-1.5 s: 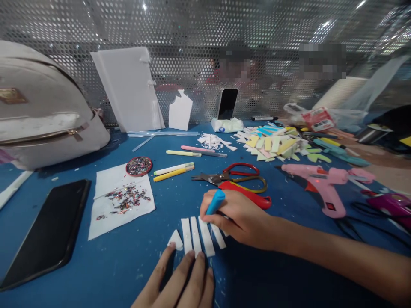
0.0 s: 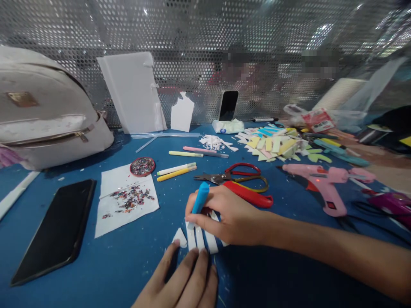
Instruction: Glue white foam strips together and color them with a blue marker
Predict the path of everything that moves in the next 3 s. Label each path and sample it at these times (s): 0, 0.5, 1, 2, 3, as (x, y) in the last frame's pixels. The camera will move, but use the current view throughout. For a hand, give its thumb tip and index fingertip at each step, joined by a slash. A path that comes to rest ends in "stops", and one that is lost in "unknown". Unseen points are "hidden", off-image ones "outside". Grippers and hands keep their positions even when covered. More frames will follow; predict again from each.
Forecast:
blue marker: (199, 202) (198, 210) (198, 209) (200, 204) (196, 213)
left hand: (205, 291)/(215, 268) (207, 295)/(214, 269) (206, 293)/(214, 268) (213, 302)/(217, 270) outside/(217, 272)
right hand: (185, 215)/(190, 227) (186, 223)/(190, 231) (185, 224)/(191, 232) (185, 220)/(192, 230) (185, 231)/(191, 237)

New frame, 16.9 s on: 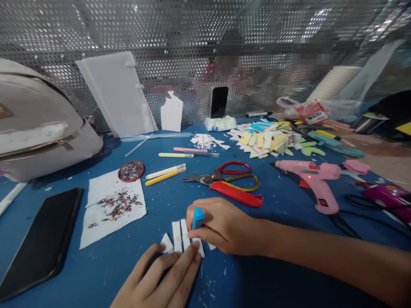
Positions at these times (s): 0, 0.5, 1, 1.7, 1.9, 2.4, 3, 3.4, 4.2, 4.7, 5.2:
blue marker: (198, 220) (207, 206) (225, 188) (228, 181) (227, 180) (226, 180) (225, 181) (225, 181) (223, 182) stops
left hand: (187, 291)/(200, 257) (188, 295)/(202, 261) (202, 268)/(213, 262) (199, 264)/(200, 221) (199, 281)/(201, 231) (187, 259)/(202, 236) (190, 264)/(203, 236) (193, 272)/(201, 237) (194, 282)/(202, 239) (191, 263)/(201, 239) (199, 287)/(202, 239)
right hand: (186, 231)/(192, 237) (194, 220)/(197, 230) (215, 188)/(210, 201) (222, 178)/(214, 193) (219, 177)/(214, 193) (220, 177)/(211, 193) (217, 177)/(211, 194) (217, 178)/(211, 194) (213, 180)/(209, 196) stops

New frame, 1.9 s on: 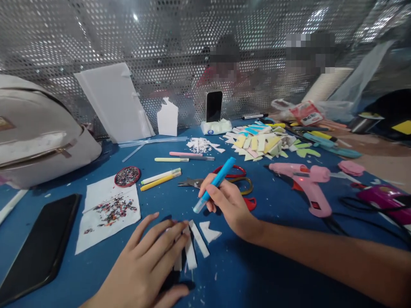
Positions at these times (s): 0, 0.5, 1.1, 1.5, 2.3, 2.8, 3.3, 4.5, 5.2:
left hand: (188, 285)/(191, 235) (177, 263)/(193, 240) (180, 268)/(193, 240) (182, 276)/(192, 241) (182, 286)/(193, 243) (180, 267)/(192, 243) (187, 291)/(192, 243) (175, 269)/(190, 243) (181, 284)/(193, 243)
right hand: (206, 182)/(202, 197) (206, 182)/(200, 197) (204, 182)/(199, 198) (203, 183)/(199, 199) (200, 185)/(198, 200) (202, 185)/(198, 200) (199, 187)/(197, 201) stops

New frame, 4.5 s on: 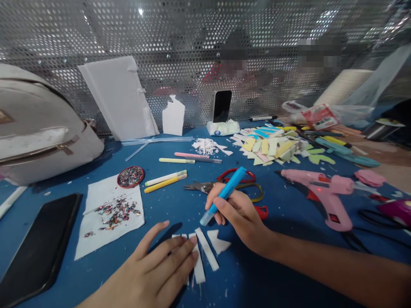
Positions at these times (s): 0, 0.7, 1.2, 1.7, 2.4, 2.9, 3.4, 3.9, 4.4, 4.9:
blue marker: (223, 196) (222, 196) (222, 197) (223, 196) (222, 197) (223, 197) (222, 197) (220, 199) (215, 207) (216, 212)
left hand: (184, 286)/(199, 255) (190, 304)/(201, 255) (189, 287)/(201, 255) (186, 290)/(199, 259) (181, 280)/(194, 259) (186, 283)/(194, 259) (185, 283)/(197, 259) outside/(213, 263) (196, 281)/(193, 243) (195, 272)/(198, 246)
right hand: (213, 195)/(209, 210) (212, 196)/(208, 210) (213, 196)/(208, 210) (212, 197)/(208, 210) (212, 197)/(209, 212) (212, 197)/(208, 211) (212, 197)/(208, 211) (209, 199)/(207, 212) (201, 212)/(192, 214) (204, 220)/(194, 222)

